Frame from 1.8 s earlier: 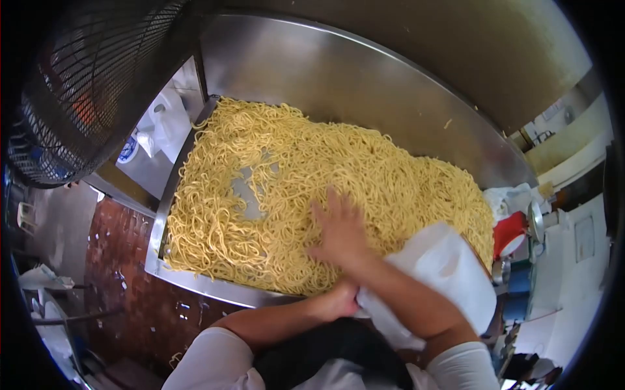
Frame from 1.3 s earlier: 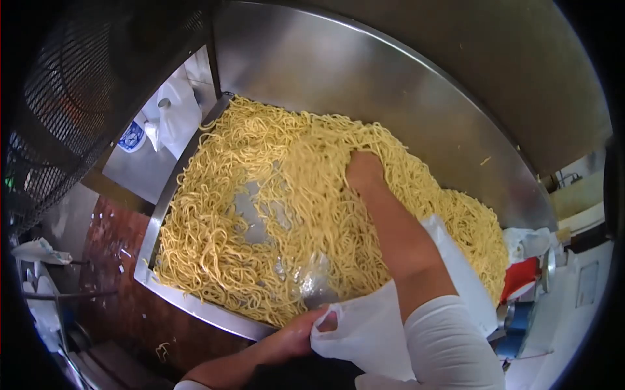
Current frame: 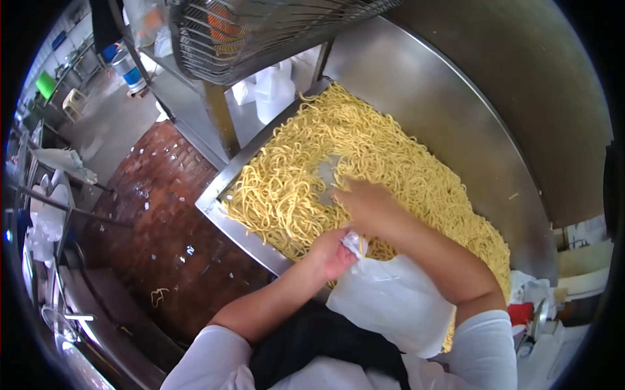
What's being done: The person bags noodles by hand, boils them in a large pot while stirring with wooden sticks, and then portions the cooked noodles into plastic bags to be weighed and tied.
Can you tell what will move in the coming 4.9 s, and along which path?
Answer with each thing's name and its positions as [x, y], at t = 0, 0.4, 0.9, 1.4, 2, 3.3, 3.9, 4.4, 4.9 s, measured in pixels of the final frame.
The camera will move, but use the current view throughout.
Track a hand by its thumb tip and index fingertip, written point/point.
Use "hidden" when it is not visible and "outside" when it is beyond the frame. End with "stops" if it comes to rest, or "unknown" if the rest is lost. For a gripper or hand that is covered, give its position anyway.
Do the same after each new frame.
white plastic bag: [391, 300] [362, 302] [395, 288] [394, 281] [395, 297] [354, 277] [411, 278] [383, 284] [357, 290]
pile of yellow noodles: [361, 185] [369, 183] [378, 188] [381, 188] [416, 202] [450, 238] [476, 240] [446, 245] [427, 233]
left hand: [346, 224]/[353, 226] [330, 252]/[338, 249] [347, 210]/[353, 211] [350, 217]/[356, 213] [349, 219]/[356, 219] [370, 195]/[371, 204] [433, 232]/[435, 188] [384, 250]/[386, 220] [329, 284]/[324, 268]
right hand: [350, 221]/[335, 193] [291, 200]/[278, 181] [441, 161]/[441, 138] [408, 172]/[411, 157] [487, 152]/[482, 143] [404, 267]/[391, 260] [459, 199]/[462, 186] [434, 258]/[439, 233] [483, 227]/[492, 209]

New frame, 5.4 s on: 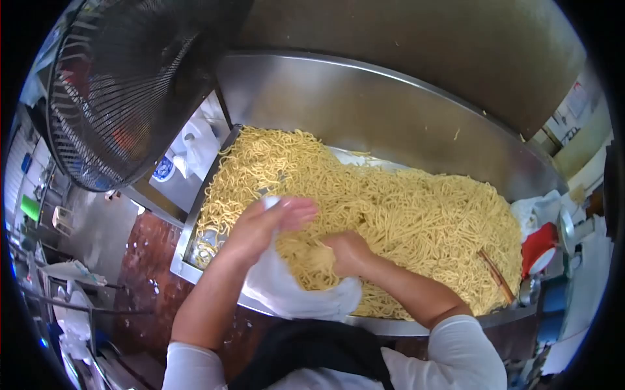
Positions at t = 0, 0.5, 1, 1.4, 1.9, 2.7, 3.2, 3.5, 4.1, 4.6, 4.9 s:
white plastic bag: [291, 288] [285, 261] [326, 286] [300, 291] [298, 293] [291, 300] [288, 299] [286, 294] [268, 287] [278, 264] [289, 279]
pile of yellow noodles: [361, 219] [383, 226] [406, 222] [382, 222] [354, 222] [347, 224] [332, 219] [344, 218] [364, 223] [377, 226] [386, 218]
left hand: [293, 198]/[310, 200] [341, 266]/[346, 248] [348, 262]/[359, 245] [289, 258]/[298, 240] [280, 268]/[291, 255] [280, 290]/[280, 279] [272, 289]/[269, 278] [267, 267]/[263, 248] [290, 243]/[290, 210] [344, 272]/[339, 258] [315, 251]/[324, 236]
right hand: [334, 260]/[327, 251] [277, 275]/[275, 268] [396, 238]/[401, 223] [484, 153]/[479, 145] [402, 201]/[398, 173] [466, 177]/[468, 168] [333, 197]/[327, 176] [323, 271]/[316, 255] [248, 273]/[243, 260] [369, 298]/[372, 288] [389, 227]/[396, 220]

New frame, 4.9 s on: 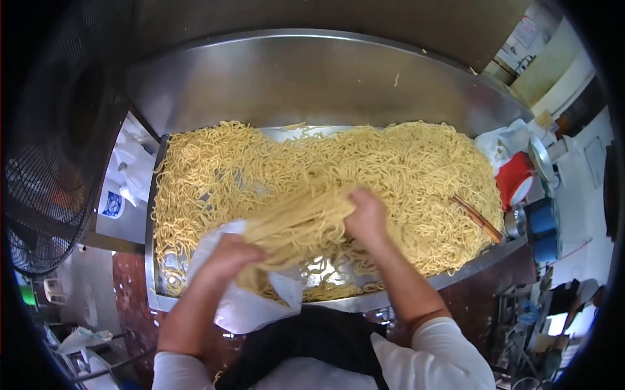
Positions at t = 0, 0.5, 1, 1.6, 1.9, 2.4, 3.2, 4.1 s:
white plastic bag: [246, 291] [222, 297] [232, 306] [230, 308] [220, 315] [179, 306] [238, 275] [217, 303]
pile of yellow noodles: [332, 195] [295, 201] [297, 210] [289, 209] [301, 205] [293, 215] [359, 193] [289, 208]
left hand: [262, 255]/[269, 233] [155, 253]/[162, 223] [183, 297]/[184, 288] [189, 290]/[183, 286] [202, 275]/[199, 254] [146, 264]/[157, 233] [273, 249]/[278, 220] [179, 295]/[175, 297]
right hand: [339, 202]/[345, 193] [388, 48]/[385, 56] [313, 194]/[307, 192] [252, 226]/[237, 201] [270, 259]/[265, 250] [173, 292]/[164, 294] [294, 237]/[290, 209] [382, 154]/[378, 139]

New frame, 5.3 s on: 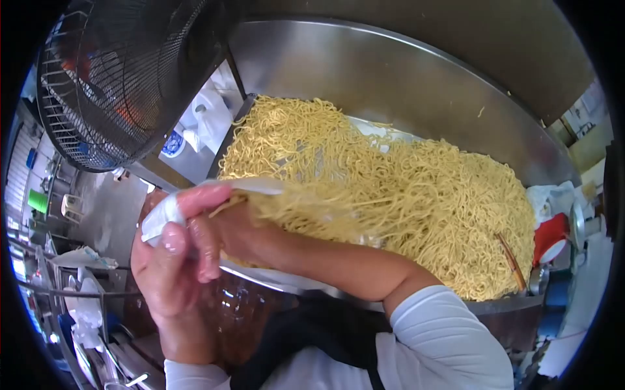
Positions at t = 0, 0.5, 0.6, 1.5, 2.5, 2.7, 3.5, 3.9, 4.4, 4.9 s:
white plastic bag: [234, 224] [264, 241] [274, 237] [290, 237] [279, 237] [292, 238] [281, 238] [271, 240] [264, 244] [261, 240]
pile of yellow noodles: [381, 195] [375, 200] [381, 202] [442, 219] [382, 200] [393, 196] [387, 199] stops
left hand: [170, 222]/[223, 187] [178, 234]/[226, 202] [192, 221]/[239, 185] [366, 255]/[363, 218] [234, 229]/[231, 202] [293, 253]/[300, 195] [254, 227]/[261, 204] [238, 216]/[235, 192] [163, 203]/[193, 205] [151, 209]/[191, 203]
right hand: [218, 232]/[218, 218] [308, 211]/[304, 188] [356, 253]/[347, 215] [345, 214]/[336, 195] [357, 238]/[356, 226] [343, 204]/[342, 186] [417, 202]/[415, 194] [323, 195]/[319, 181] [263, 201]/[262, 187] [338, 254]/[345, 227]

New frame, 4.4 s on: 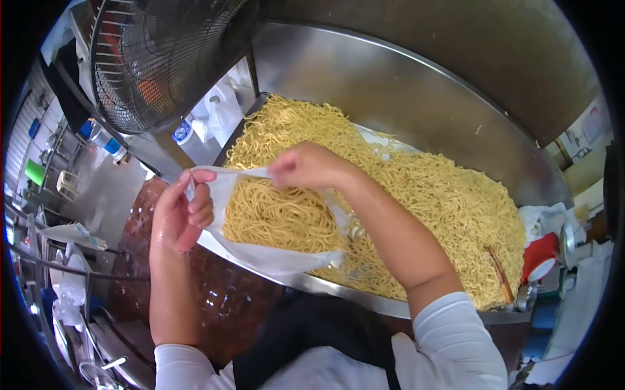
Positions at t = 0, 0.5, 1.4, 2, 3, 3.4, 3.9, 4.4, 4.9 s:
white plastic bag: [271, 222] [268, 221] [295, 231] [286, 232] [308, 227] [323, 238] [515, 274] [584, 252] [577, 241]
left hand: [182, 169]/[210, 175] [167, 175]/[208, 174] [257, 150]/[266, 181] [252, 217]/[243, 214] [268, 218]/[276, 212] [348, 208]/[343, 226] unknown
right hand: [275, 183]/[273, 172] [335, 248]/[344, 223] [312, 229]/[317, 233] [393, 185]/[402, 197] [334, 328]/[348, 316] [483, 334]/[481, 330] [521, 312]/[507, 294] [585, 280]/[581, 268] [582, 273]/[578, 264]

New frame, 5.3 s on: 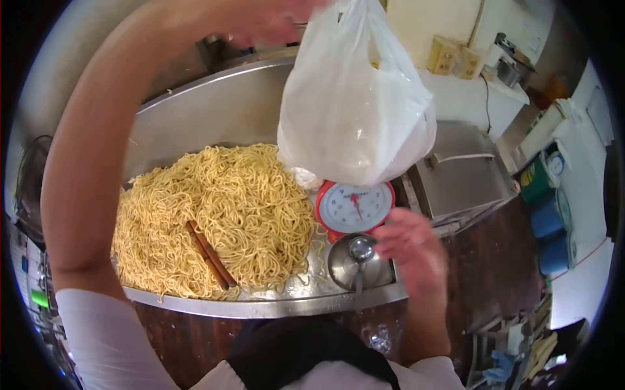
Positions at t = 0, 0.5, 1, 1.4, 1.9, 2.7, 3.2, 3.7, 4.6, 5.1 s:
pair of long wooden sticks: [211, 254] [211, 254] [196, 248] [185, 246] [127, 194] [112, 219] [110, 225] [130, 242] [142, 244] [141, 252]
pile of yellow noodles: [215, 222] [215, 222] [215, 222] [220, 229] [180, 231] [152, 227] [129, 229] [120, 233] [159, 226] [162, 229]
left hand: outside/[298, 21] [173, 321]/[168, 308] [145, 290]/[131, 267] [172, 213]/[172, 208] [127, 225]/[122, 221] [113, 162]/[120, 159] [121, 243]/[123, 231] [120, 268]/[119, 262] [168, 247]/[182, 238] [149, 170]/[152, 167]
right hand: [413, 232]/[393, 211] [239, 276]/[249, 268] [200, 282]/[198, 255] [179, 287]/[181, 255] [120, 198]/[117, 188] [64, 281]/[74, 255] [101, 237]/[101, 224] [90, 247]/[105, 232] [109, 305]/[115, 272] [120, 310]/[124, 276]

